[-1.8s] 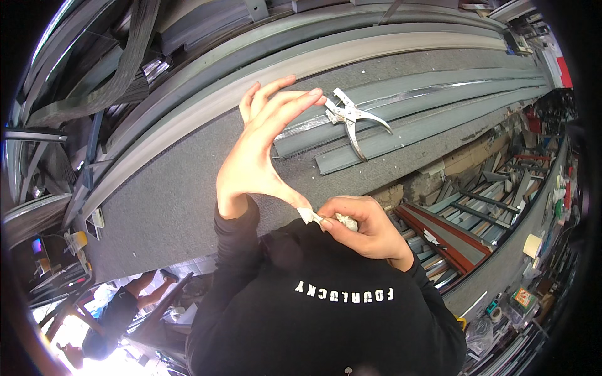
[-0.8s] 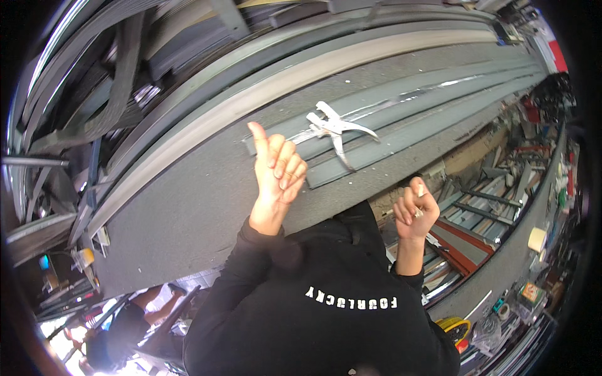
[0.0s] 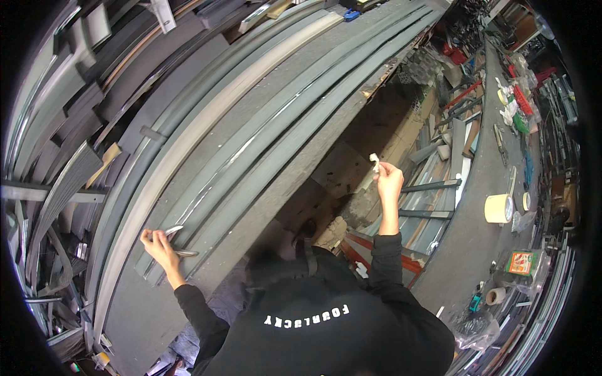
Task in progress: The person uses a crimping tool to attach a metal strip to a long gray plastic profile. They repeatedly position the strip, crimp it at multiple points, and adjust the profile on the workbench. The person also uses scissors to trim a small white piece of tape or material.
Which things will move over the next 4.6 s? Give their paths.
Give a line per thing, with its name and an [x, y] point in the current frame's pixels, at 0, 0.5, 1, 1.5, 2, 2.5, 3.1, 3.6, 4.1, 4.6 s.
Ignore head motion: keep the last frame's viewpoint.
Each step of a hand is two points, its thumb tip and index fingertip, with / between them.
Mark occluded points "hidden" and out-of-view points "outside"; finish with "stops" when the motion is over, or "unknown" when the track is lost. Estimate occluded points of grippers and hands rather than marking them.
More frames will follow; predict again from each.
silver crimping pliers: [167, 240] [270, 207] [238, 260] [194, 251] [190, 243] [195, 249] [170, 268] [180, 267] [189, 272] [190, 277]
long gray pleated profile with shiny strip: [303, 132] [303, 132] [303, 132] [303, 132] [321, 151] [317, 162] [311, 160] [314, 156] [318, 154] [307, 150]
left hand: [161, 232]/[162, 234] [269, 199]/[261, 201] [198, 247]/[193, 246] [172, 274]/[163, 264] [195, 287]/[189, 284] [188, 288]/[181, 279] [172, 281]/[171, 282] [177, 297]/[174, 296] [195, 287]/[202, 283] [183, 275]/[187, 274]
right hand: [376, 169]/[375, 166] [289, 241]/[282, 179] [267, 263]/[253, 238] [213, 276]/[211, 271] [207, 268]/[204, 259] [212, 274]/[205, 263] [192, 295]/[181, 276] [198, 285]/[189, 267] [210, 290]/[197, 272] [213, 294]/[195, 277]

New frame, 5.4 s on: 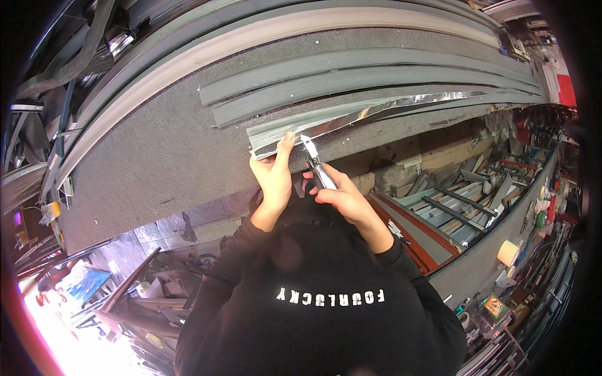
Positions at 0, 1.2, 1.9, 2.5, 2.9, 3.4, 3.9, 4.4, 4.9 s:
silver crimping pliers: [316, 164] [307, 163] [309, 165] [313, 164] [313, 164] [312, 169] [313, 164] [309, 160] [341, 155]
left hand: [288, 135]/[284, 131] [292, 144]/[287, 135] [294, 142]/[292, 150] [297, 149]/[292, 140] unknown
right hand: [318, 195]/[306, 167] [301, 192]/[299, 174] [307, 198]/[297, 175] [311, 195]/[309, 169] [310, 197]/[305, 178] [312, 204]/[301, 172] [311, 198]/[304, 167] [303, 191]/[303, 170] [339, 192]/[332, 163]

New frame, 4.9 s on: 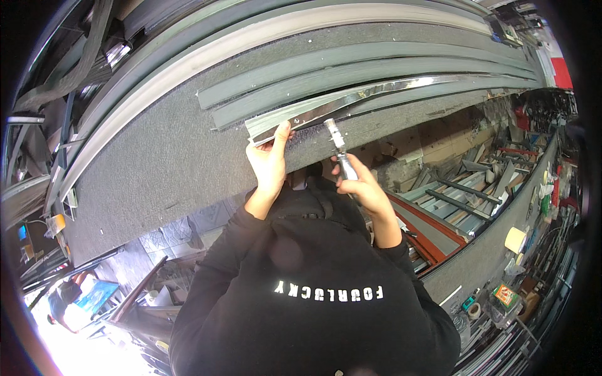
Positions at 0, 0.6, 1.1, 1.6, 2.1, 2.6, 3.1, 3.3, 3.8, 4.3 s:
silver crimping pliers: [340, 150] [456, 69] [446, 92] [445, 96] [481, 76] [480, 84] [489, 101] [479, 108] [483, 104] [479, 103]
long gray pleated profile with shiny strip: [406, 87] [447, 83] [473, 85] [477, 88] [479, 83] [467, 85] [477, 79] stops
left hand: [286, 126]/[282, 121] [262, 154]/[265, 154] [244, 135]/[247, 153] [397, 96]/[389, 111] [436, 88]/[436, 95] [459, 81]/[445, 91] [471, 77]/[469, 79] [476, 80]/[472, 81] [484, 85]/[482, 86] [485, 81]/[483, 85]
right hand: [341, 187]/[332, 159] [455, 93]/[455, 77] [450, 109]/[451, 86] [455, 115]/[449, 89] [485, 94]/[480, 75] [482, 99]/[479, 82] [494, 118]/[489, 94] [489, 125]/[475, 108] [489, 118]/[476, 103] [482, 117]/[473, 101]

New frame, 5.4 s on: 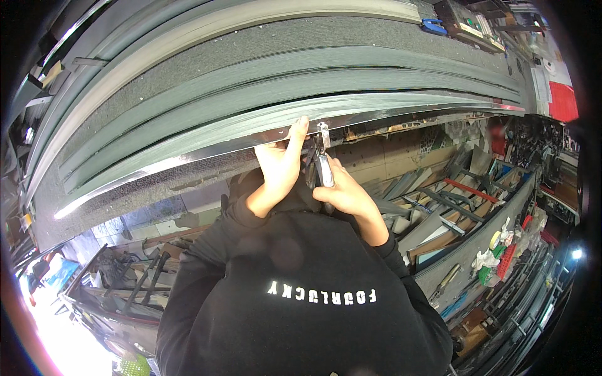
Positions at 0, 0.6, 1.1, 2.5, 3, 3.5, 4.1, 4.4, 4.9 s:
silver crimping pliers: [323, 155] [324, 154] [323, 153] [323, 150] [321, 148] [323, 153] [317, 155] [314, 162] [425, 128]
long gray pleated profile with shiny strip: [303, 113] [302, 115] [304, 112] [305, 111] [306, 109] [306, 109] [302, 98] [300, 98] [313, 94]
left hand: [304, 120]/[301, 122] [305, 126]/[304, 130] [304, 126]/[302, 126] [304, 118]/[309, 132] [301, 116]/[302, 121] [299, 118]/[300, 120] [293, 107]/[297, 110] [291, 102]/[293, 105] [275, 100]/[277, 108]
right hand: [314, 193]/[314, 158] [313, 188]/[311, 159] [313, 189]/[308, 158] [316, 184]/[308, 145] [314, 182]/[306, 151] [314, 189]/[307, 153] [313, 191]/[308, 164] [309, 193]/[311, 163] [408, 149]/[415, 130]

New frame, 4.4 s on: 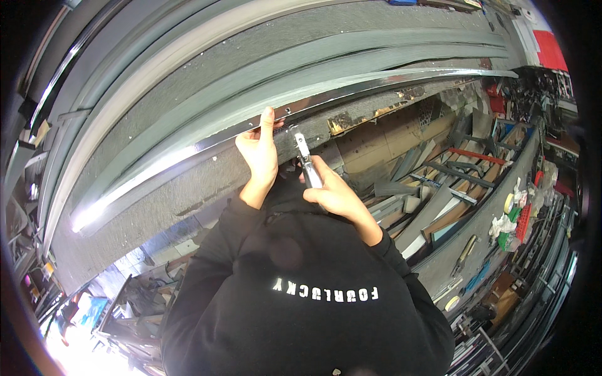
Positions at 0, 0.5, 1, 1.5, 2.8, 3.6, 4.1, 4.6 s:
silver crimping pliers: [307, 162] [413, 104] [477, 72] [478, 57] [474, 67] [479, 88] [480, 89] [472, 88]
long gray pleated profile with shiny strip: [277, 103] [277, 102] [349, 96] [266, 119] [440, 62] [450, 59] stops
left hand: [268, 110]/[272, 112] [253, 111]/[259, 118] [213, 161]/[206, 156] [193, 125]/[194, 138] [410, 67]/[399, 82] [463, 61]/[463, 66] [475, 71]/[474, 74] [476, 70]/[475, 73]
right hand: [307, 194]/[304, 163] [399, 129]/[403, 109] [470, 72]/[472, 67] [471, 66]/[472, 57] [482, 86]/[471, 66] [489, 106]/[478, 86] [486, 104]/[473, 87] [474, 101]/[466, 88]

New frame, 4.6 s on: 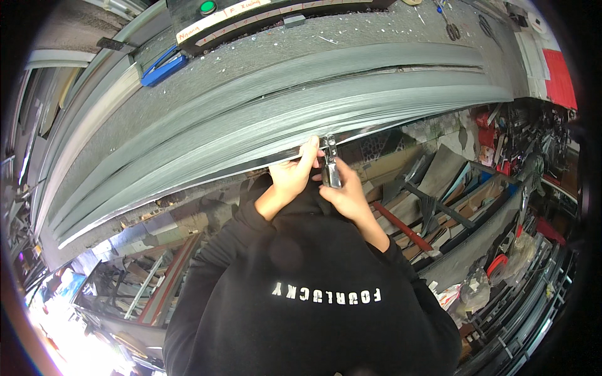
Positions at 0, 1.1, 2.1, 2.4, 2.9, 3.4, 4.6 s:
silver crimping pliers: [331, 162] [330, 160] [333, 158] [333, 159] [330, 167] [334, 165] [458, 128]
long gray pleated profile with shiny strip: [167, 174] [167, 175] [170, 179] [170, 178] [169, 178] [170, 182] [207, 144]
left hand: [313, 141]/[316, 144] [303, 128]/[312, 140] [304, 137]/[315, 148] [303, 135]/[314, 144] [302, 132]/[314, 146] [303, 141]/[313, 149] [272, 95]/[283, 117]
right hand: [319, 188]/[318, 162] [323, 194]/[316, 160] [331, 189]/[322, 166] [327, 191]/[321, 169] [325, 201]/[317, 161] [326, 197]/[322, 161] [447, 140]/[450, 121]

